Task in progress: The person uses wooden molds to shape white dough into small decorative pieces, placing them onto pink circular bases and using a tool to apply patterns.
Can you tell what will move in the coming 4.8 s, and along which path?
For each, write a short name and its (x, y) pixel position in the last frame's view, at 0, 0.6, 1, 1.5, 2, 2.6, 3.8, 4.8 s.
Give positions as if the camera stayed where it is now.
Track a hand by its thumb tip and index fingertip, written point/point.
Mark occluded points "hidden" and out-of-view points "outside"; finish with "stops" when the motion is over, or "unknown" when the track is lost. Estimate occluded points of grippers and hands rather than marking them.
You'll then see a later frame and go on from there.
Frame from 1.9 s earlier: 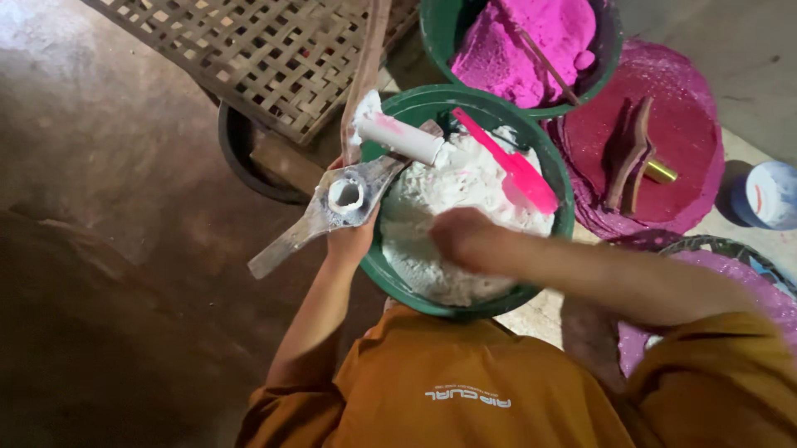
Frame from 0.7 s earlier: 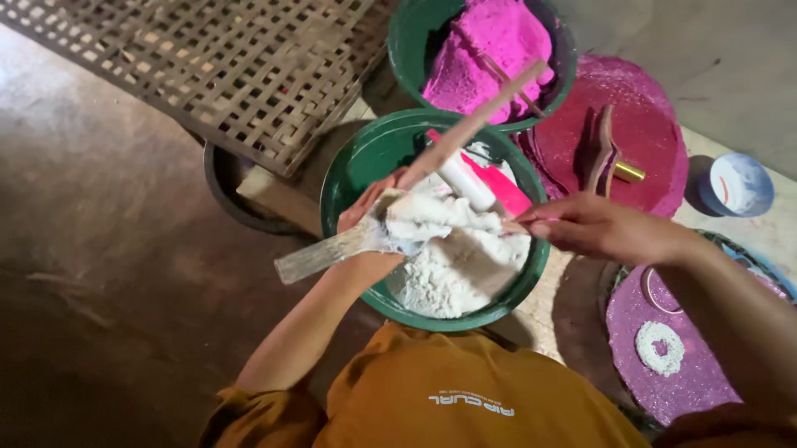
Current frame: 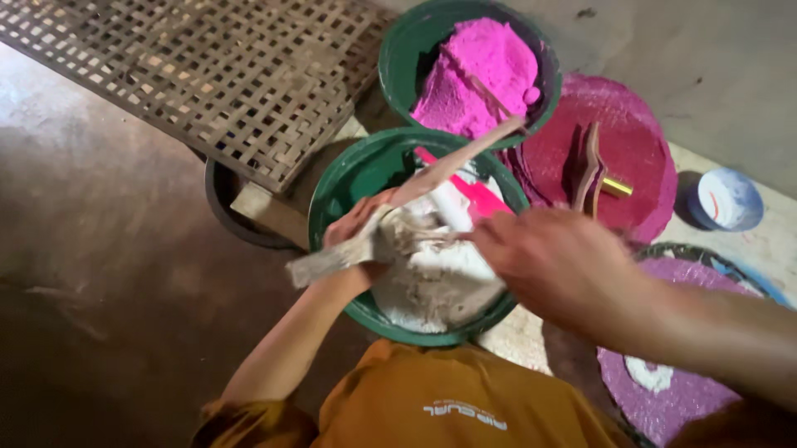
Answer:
wooden dough press with brass nozzle: (394, 229) (395, 223) (364, 215) (331, 183) (350, 173) (363, 129) outside (766, 392)
flat wooden dough stick: (446, 236) (444, 225) (438, 223) (439, 197) (431, 195) (405, 288) (414, 325) (414, 325)
left hand: (397, 233)/(390, 188) (411, 237)/(399, 194) (390, 199)/(385, 183) (355, 197)/(334, 160) (370, 180)/(341, 135) (373, 171)/(374, 149) (754, 381)/(750, 337) (739, 276)/(795, 271)
right hand: (503, 258)/(484, 236) (508, 235)/(488, 219) (521, 234)/(492, 206) (504, 223)/(483, 199) (454, 222)/(439, 195) (458, 283)/(435, 233) outside/(784, 432) outside/(707, 441)

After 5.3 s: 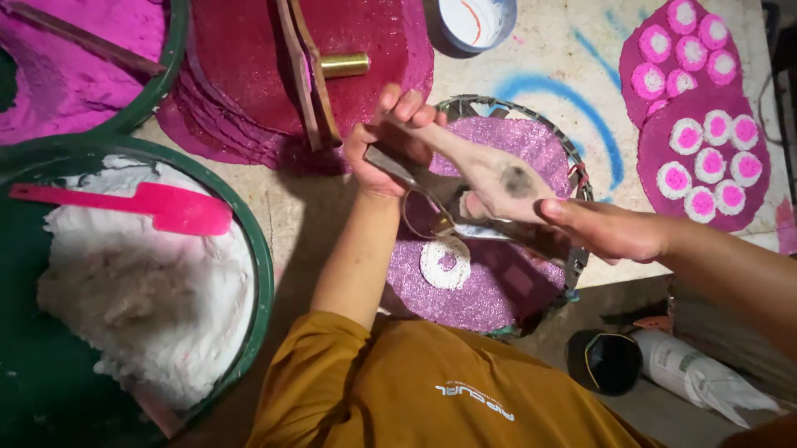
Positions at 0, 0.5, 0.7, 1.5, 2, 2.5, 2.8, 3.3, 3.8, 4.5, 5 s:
wooden dough press with brass nozzle: (488, 189) (449, 191) (465, 184) (492, 160) (619, 190) (682, 233) (682, 252) (682, 254) (668, 243) (494, 182) (477, 173)
thin plastic ring mold: (428, 213) (428, 213) (428, 213) (428, 213) (428, 213) (485, 242) (485, 243) (484, 244) (456, 190) (443, 198) (443, 198)
round woven tray with purple mesh mat: (483, 221) (483, 221) (483, 221) (483, 221) (487, 207) (502, 200) stops
left hand: (366, 133)/(385, 106) (332, 124)/(350, 120) (353, 115)/(374, 113) (385, 84)/(425, 78) (395, 184)/(387, 154) (465, 269)/(487, 245) (476, 279)/(498, 253) (479, 273)/(483, 210) (453, 225)/(438, 150) (368, 91)/(412, 101) (372, 103)/(394, 113)
right hand: (545, 205)/(534, 232) (503, 206)/(496, 249) (512, 202)/(510, 220) (545, 192)/(540, 180) (686, 255)/(589, 206) (716, 318)/(636, 241) (714, 329)/(650, 269) (710, 330)/(650, 291) (702, 319)/(634, 267) (541, 189)/(528, 236) (518, 185)/(528, 215)

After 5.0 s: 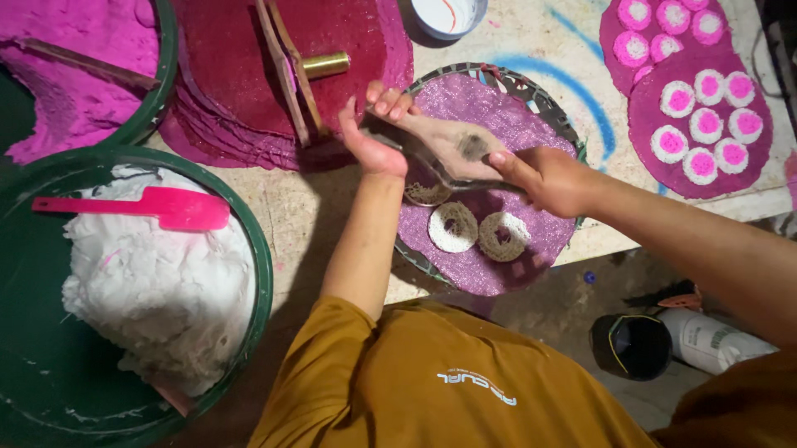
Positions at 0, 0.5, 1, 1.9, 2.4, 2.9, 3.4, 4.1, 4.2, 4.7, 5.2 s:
wooden dough press with brass nozzle: (456, 152) (437, 153) (494, 108) (633, 201) (631, 195) (597, 178) (476, 103) (472, 88) (459, 92) (558, 65) (520, 426)
thin plastic ring mold: (427, 182) (427, 182) (427, 182) (443, 182) (447, 165) (455, 124) (458, 134) (458, 134) (458, 134) (467, 129) (463, 137)
left hand: (350, 98)/(371, 105) (329, 94)/(354, 103) (396, 96)/(409, 80) (427, 189)/(440, 170) (447, 200)/(433, 125) (436, 131)/(445, 82) (390, 31)/(405, 50) (394, 20)/(402, 43) (385, 23)/(391, 46) (525, 131)/(526, 58) (519, 380)/(529, 364)
right hand: (495, 158)/(513, 189) (475, 161)/(495, 199) (541, 127)/(542, 155) (675, 244)/(606, 221) (671, 243)/(605, 224) (640, 218)/(575, 209) (519, 99)/(534, 145) (510, 96)/(511, 112) (501, 103)/(497, 110) (605, 110)/(599, 107) outside/(611, 372)

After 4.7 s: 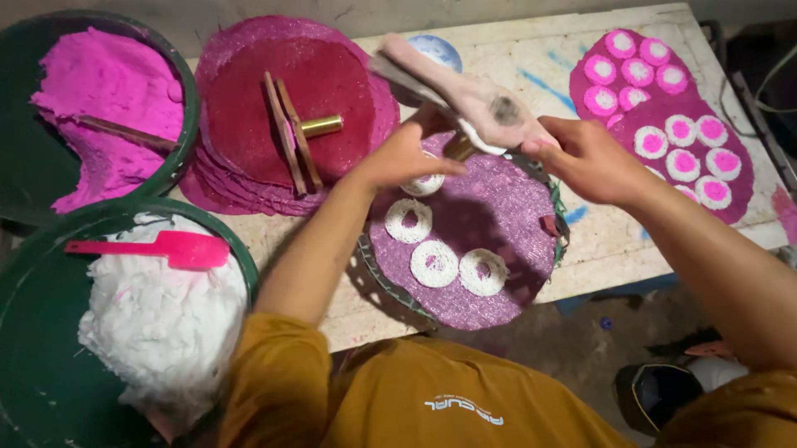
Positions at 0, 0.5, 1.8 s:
wooden dough press with brass nozzle: (483, 115) (444, 437) (356, 271)
left hand: (465, 170)/(459, 110) (450, 395)/(461, 379) (348, 317)/(356, 307)
right hand: (525, 148)/(527, 146) outside/(524, 376) (450, 283)/(413, 296)

